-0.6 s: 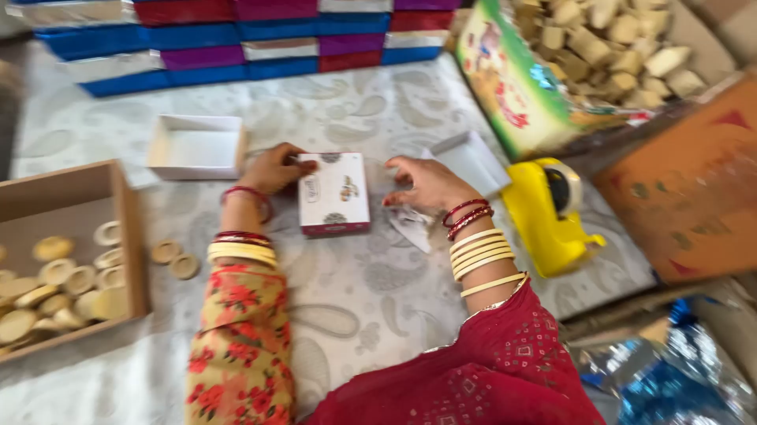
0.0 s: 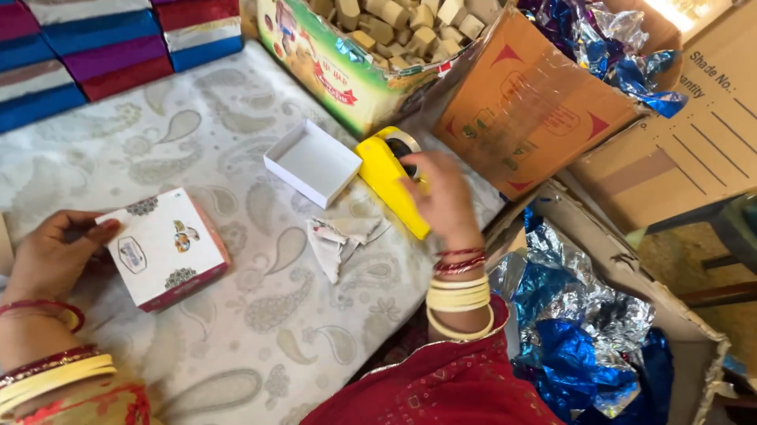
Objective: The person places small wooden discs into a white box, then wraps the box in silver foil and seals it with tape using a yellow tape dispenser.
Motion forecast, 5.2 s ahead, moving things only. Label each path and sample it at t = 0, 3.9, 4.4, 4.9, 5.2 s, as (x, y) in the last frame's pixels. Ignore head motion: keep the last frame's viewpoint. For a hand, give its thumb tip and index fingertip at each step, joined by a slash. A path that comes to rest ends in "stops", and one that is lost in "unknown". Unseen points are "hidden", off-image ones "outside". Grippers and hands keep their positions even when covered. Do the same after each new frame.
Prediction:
white printed cardboard box: (164, 249) (164, 249) (164, 249) (164, 249) (158, 270)
blue and silver foil sheet: hidden (634, 338) (708, 316) (336, 245) (239, 295)
right hand: (398, 185)/(406, 165) (692, 308)/(729, 293) (700, 193)/(708, 184) (288, 316)/(270, 313) (236, 352)/(202, 334)

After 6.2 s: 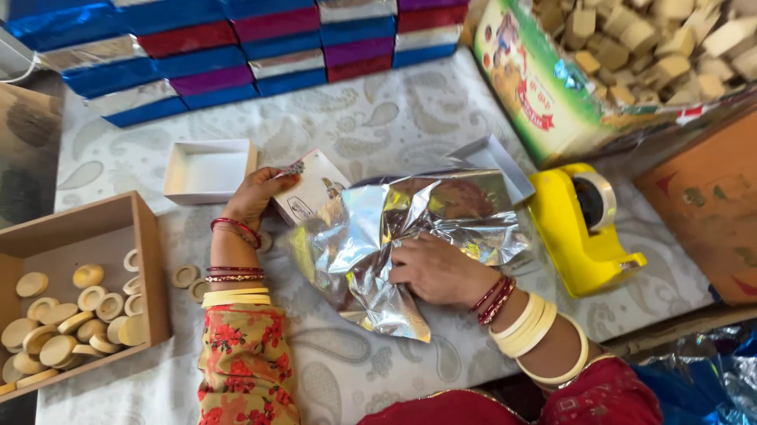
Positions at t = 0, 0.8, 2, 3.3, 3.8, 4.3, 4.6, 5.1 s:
white printed cardboard box: (312, 189) (142, 107) (221, 120) (371, 170) (395, 163) (402, 161) (385, 153) (367, 185)
blue and silver foil sheet: (402, 242) (371, 224) (332, 289) (378, 225) (356, 209) (355, 200) (355, 212) (353, 202)
left hand: (295, 178)/(294, 175) (89, 131)/(111, 108) (156, 127)/(172, 111) (335, 153)/(338, 148) (365, 206)/(348, 157) (356, 265)/(383, 235) (390, 306)/(409, 279) (384, 303)/(401, 274)
right hand: (409, 296)/(397, 281) (397, 174)/(388, 161) (362, 292)/(356, 251) (427, 164)/(427, 143) (441, 163)/(426, 161) (441, 169)/(434, 151) (417, 175)/(419, 141) (411, 207)/(395, 183)

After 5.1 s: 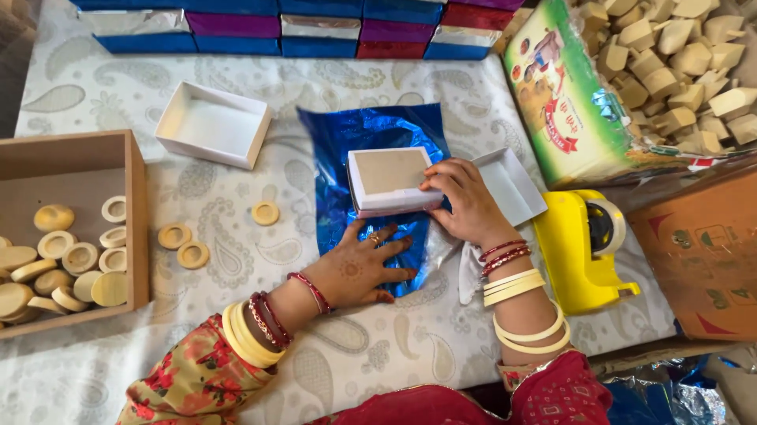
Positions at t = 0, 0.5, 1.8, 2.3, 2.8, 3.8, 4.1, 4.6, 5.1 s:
white printed cardboard box: (394, 181) (395, 186) (381, 190) stops
blue and silver foil sheet: (378, 195) (399, 188) (388, 188) (384, 181) (374, 173) (371, 166) (375, 173) (384, 173) (382, 172)
left hand: (391, 304)/(413, 276) (384, 250)/(395, 200) (361, 230)/(357, 221) (355, 222)/(350, 199) (341, 213)/(339, 201) (402, 273)/(406, 226) (390, 270)/(397, 220) (388, 266)/(401, 218) (388, 266)/(405, 220)
right hand: (433, 211)/(425, 185) outside/(408, 371) (415, 283)/(410, 266) (427, 199)/(437, 196) (400, 237)/(398, 224) (407, 215)/(403, 200) (438, 187)/(444, 167) (470, 217)/(474, 207) (425, 208)/(421, 185)

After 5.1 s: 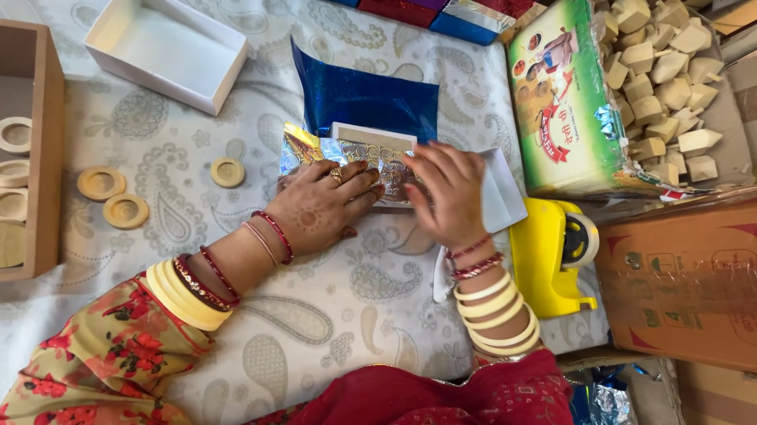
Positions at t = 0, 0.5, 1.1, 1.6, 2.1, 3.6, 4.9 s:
white printed cardboard box: (374, 143) (374, 166) (364, 183) (364, 183) hidden hidden hidden
blue and silver foil sheet: (364, 136) (368, 166) (361, 174) (358, 178) (360, 196) (381, 202) (339, 214)
left hand: (353, 237)/(381, 192) (370, 253)/(371, 213) (365, 255)/(366, 228) (360, 253)/(366, 226) (363, 245)/(385, 204) (353, 207)/(370, 170) (281, 187)/(284, 173)
right hand: (407, 182)/(407, 157) (386, 189)/(393, 165) (386, 135)/(384, 110) (401, 176)/(411, 165) (394, 219)/(391, 212) (387, 266)/(388, 220) (380, 263)/(381, 227)

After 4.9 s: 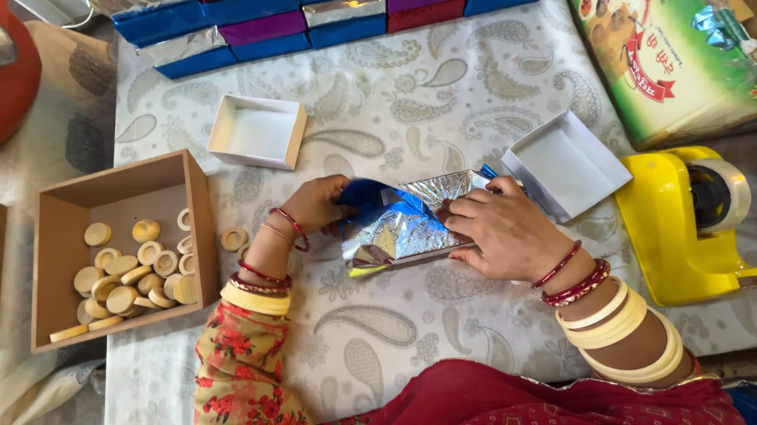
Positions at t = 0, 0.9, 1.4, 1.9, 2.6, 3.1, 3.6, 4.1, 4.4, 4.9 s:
blue and silver foil sheet: (408, 220) (409, 228) (403, 217) (391, 209) (391, 208) (400, 206) (404, 204) (399, 205) (395, 203) (394, 198)
left hand: (356, 209)/(359, 195) (340, 231)/(359, 237) (428, 270)/(430, 234) (392, 239)/(397, 234) (389, 239)/(395, 235) (394, 236)/(399, 228) (395, 243)/(402, 229) (393, 237)/(405, 228) (387, 232)/(401, 217) (395, 227)/(405, 207)
right hand: (452, 260)/(446, 224) (445, 266)/(433, 226) (455, 253)/(437, 230) (474, 180)/(460, 145) (474, 179)/(461, 151) (475, 176)/(477, 164) (487, 167)/(480, 148) (456, 223)/(440, 192) (465, 218)/(451, 211) (439, 250)/(435, 232)

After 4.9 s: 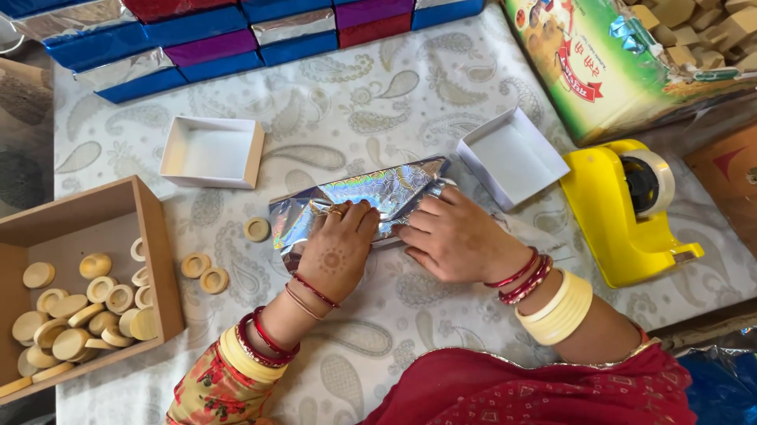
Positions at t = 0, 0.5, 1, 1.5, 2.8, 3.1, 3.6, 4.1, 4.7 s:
left hand: (365, 236)/(373, 215) (372, 230)/(367, 218) (381, 238)/(379, 212) (381, 232)/(378, 220) (362, 204)/(359, 202) (360, 205)/(360, 197) (354, 199)/(354, 192) (357, 202)/(358, 198) (369, 220)/(372, 216)
right hand: (410, 254)/(404, 237) (422, 251)/(401, 224) (429, 246)/(399, 206) (418, 235)/(399, 202) (410, 256)/(394, 232) (416, 256)/(392, 229) (424, 255)/(385, 227) (426, 256)/(382, 235) (415, 260)/(380, 240)

